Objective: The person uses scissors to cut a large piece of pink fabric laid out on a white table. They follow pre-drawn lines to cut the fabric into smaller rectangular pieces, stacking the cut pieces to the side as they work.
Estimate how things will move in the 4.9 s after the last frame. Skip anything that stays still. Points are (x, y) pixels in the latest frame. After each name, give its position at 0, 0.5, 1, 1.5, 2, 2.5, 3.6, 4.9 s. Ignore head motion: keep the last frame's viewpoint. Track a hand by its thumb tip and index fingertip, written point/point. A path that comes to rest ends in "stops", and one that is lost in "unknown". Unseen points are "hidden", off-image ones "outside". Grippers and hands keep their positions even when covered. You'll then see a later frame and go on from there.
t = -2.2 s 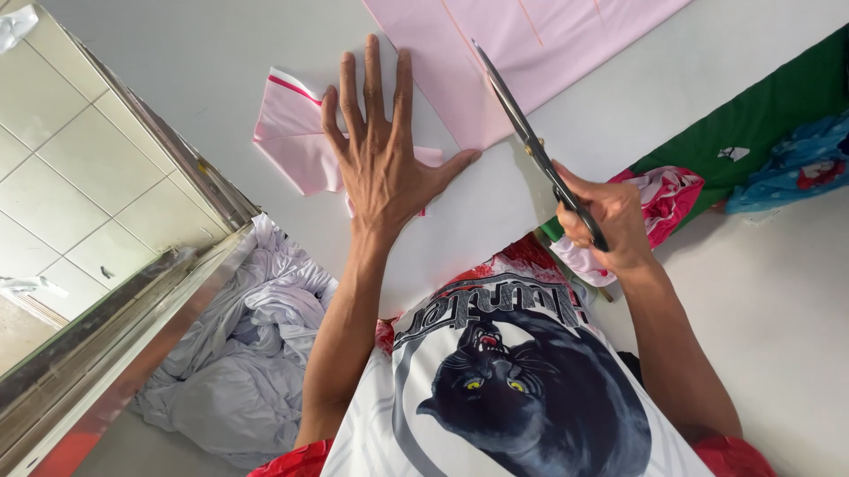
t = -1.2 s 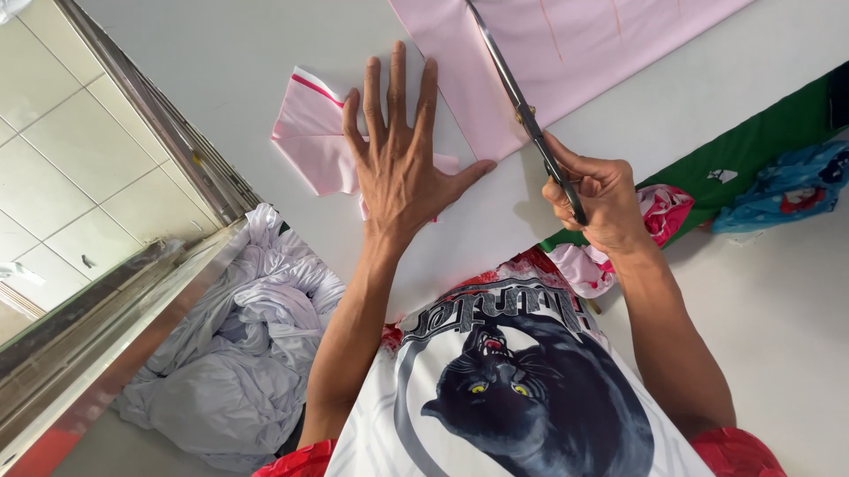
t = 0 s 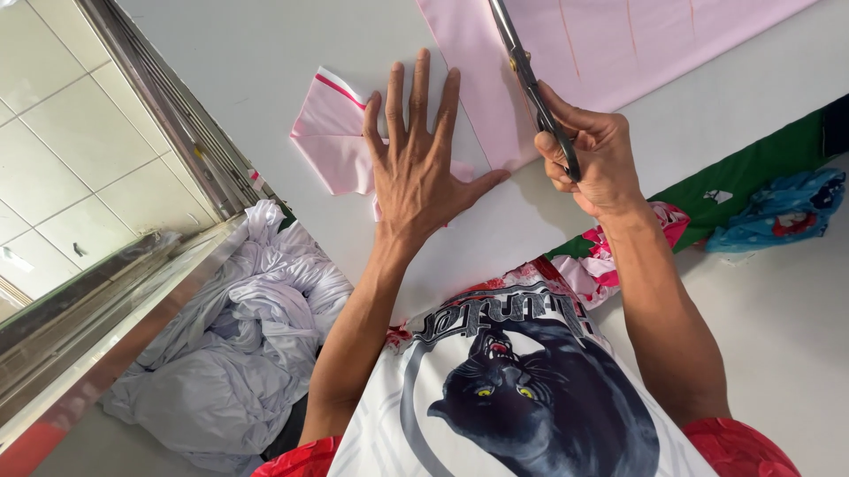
black-handled tailor scissors with brass pivot: (523, 69) (518, 40) (512, 15) (507, 4) outside outside (660, 175) (809, 46)
pink fabric strip: (478, 77) (478, 77) (478, 77) (478, 77) (478, 77) (478, 77) (375, 206) (389, 225)
left hand: (516, 167)/(455, 75) (510, 174)/(456, 75) (509, 173)/(454, 75) (513, 173)/(454, 75) (510, 173)/(454, 75) (508, 172)/(453, 75) (347, 142)/(373, 146) (384, 160)/(388, 174)
right hand: (536, 143)/(536, 87) (537, 100)/(528, 47) (529, 70)/(521, 19) (518, 59)/(510, 2) (506, 35)/outside outside (667, 232)/(643, 230) (801, 121)/(779, 97)

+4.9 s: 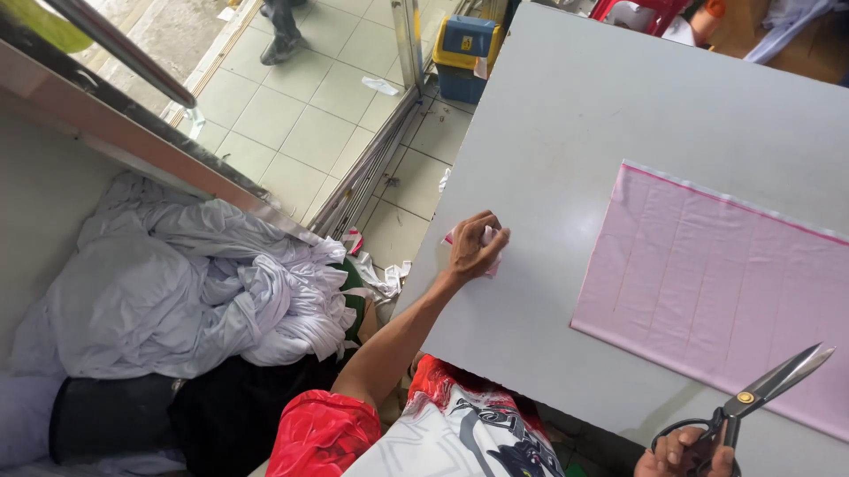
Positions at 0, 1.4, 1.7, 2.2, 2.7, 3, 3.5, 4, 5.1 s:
black-handled tailor scissors with brass pivot: (743, 400) (693, 428) (696, 407) (678, 361) (667, 383) (686, 409) (695, 403) (701, 412) (687, 399)
pink fabric strip: (487, 245) (503, 251) stops
right hand: (726, 448)/(718, 425) (670, 467)/(646, 456) (666, 445)/(686, 423) (658, 407)/(646, 398) (652, 429)/(634, 413) (680, 465)/(663, 423) (678, 453)/(645, 448) (679, 458)/(654, 443) (659, 445)/(630, 431)

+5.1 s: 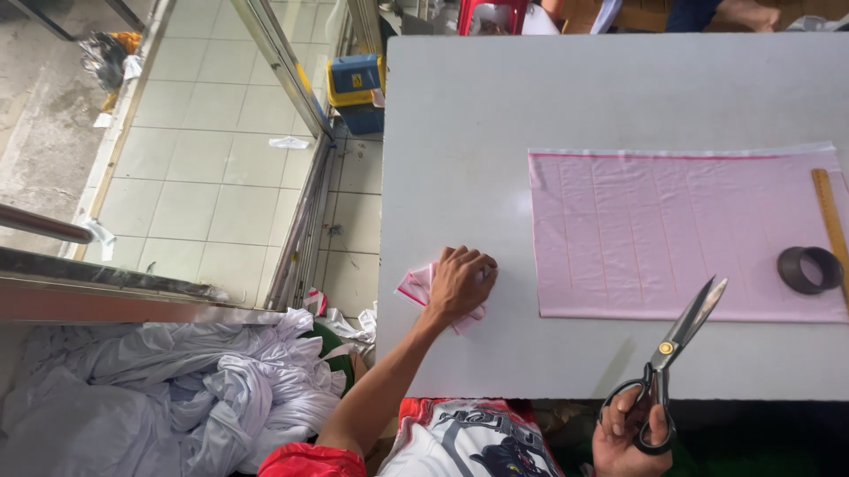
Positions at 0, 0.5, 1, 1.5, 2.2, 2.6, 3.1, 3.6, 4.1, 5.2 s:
black-handled tailor scissors with brass pivot: (665, 354) (647, 332) (632, 332) (636, 326) (630, 327) (625, 330) (621, 328) (626, 343) (599, 397) (592, 385)
left hand: (494, 272)/(492, 271) (494, 270)/(493, 272) (494, 272)/(493, 274) (496, 273)/(494, 276) (497, 273)/(495, 275) (496, 273)/(496, 275) (495, 274)/(494, 277) (509, 267)/(504, 254) (557, 301)/(550, 242) (560, 316)/(550, 245)
right hand: (659, 408)/(631, 403) (636, 380)/(643, 343) (628, 384)/(634, 345) (633, 380)/(622, 353) (627, 380)/(628, 338) (622, 382)/(623, 342) (614, 376)/(621, 339) (621, 390)/(623, 349) (590, 442)/(597, 407) (594, 434)/(598, 401)

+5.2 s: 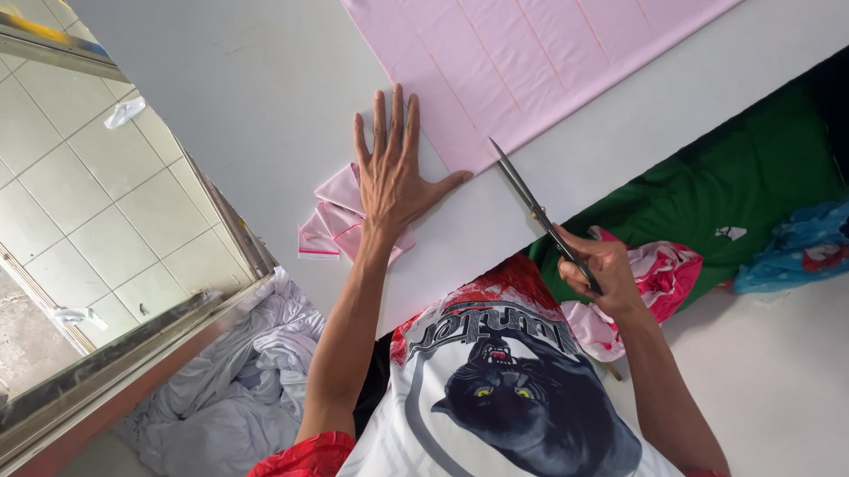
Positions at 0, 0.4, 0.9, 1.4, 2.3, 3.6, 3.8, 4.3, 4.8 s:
black-handled tailor scissors with brass pivot: (543, 217) (536, 210) (537, 208) (525, 191) (506, 157) (471, 99) (464, 86) (454, 72) (449, 62)
right hand: (561, 267)/(555, 229) (554, 258)/(549, 218) (557, 263)/(555, 220) (544, 249)/(541, 204) (535, 212)/(521, 167) (499, 149)/(487, 109) (492, 144)/(479, 99) (474, 113)/(468, 80) (472, 106)/(461, 69)

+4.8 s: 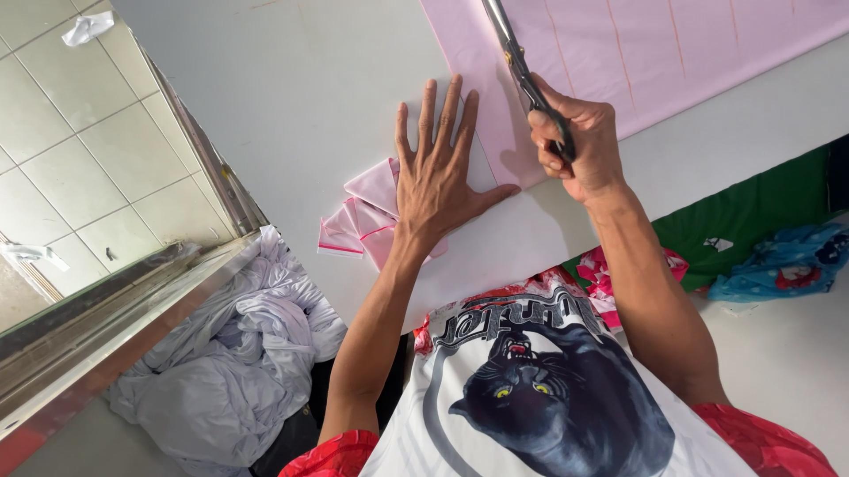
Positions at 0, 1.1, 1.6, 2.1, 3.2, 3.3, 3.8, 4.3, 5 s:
black-handled tailor scissors with brass pivot: (517, 62) (499, 19) (493, 6) (503, 63) outside outside outside (760, 146) (701, 192)
pink fabric strip: (482, 82) (482, 82) (482, 82) (445, 83) (410, 193) (406, 187) (412, 196) (406, 180) (406, 180)
left hand: (522, 184)/(475, 95) (521, 183)/(473, 94) (518, 185)/(474, 96) (465, 152)/(452, 153) (414, 176)/(406, 194) (410, 177)/(410, 196) (417, 181)/(412, 179) (461, 161)/(417, 150) (527, 100)/(461, 34)
right hand: (535, 117)/(529, 72) (510, 65)/(506, 20) (499, 55)/(498, 6) (511, 121)/(520, 69) outside outside outside (785, 221)/(753, 152) (684, 254)/(705, 202)

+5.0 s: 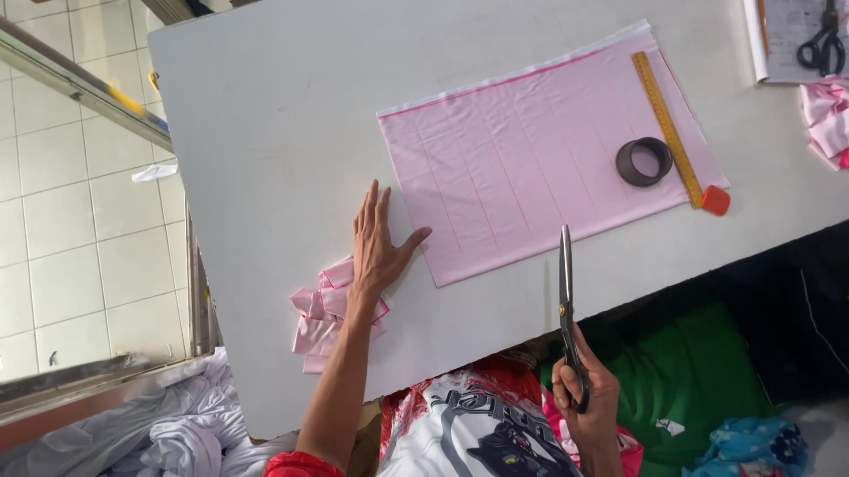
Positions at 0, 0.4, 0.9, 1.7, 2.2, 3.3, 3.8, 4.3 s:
black-handled tailor scissors with brass pivot: (565, 315) (554, 336) (519, 361) (495, 322) (494, 325) (482, 280) (476, 263) (471, 251)
left hand: (428, 229)/(388, 186) (443, 246)/(399, 188) (449, 274)/(413, 198) (460, 282)/(417, 197) stops
right hand: (559, 367)/(572, 325) (551, 387)/(560, 343) (530, 415)/(533, 370) (505, 375)/(505, 336) (501, 378)/(506, 341) (494, 329)/(493, 295) (487, 312)/(486, 276) (482, 297)/(480, 261)

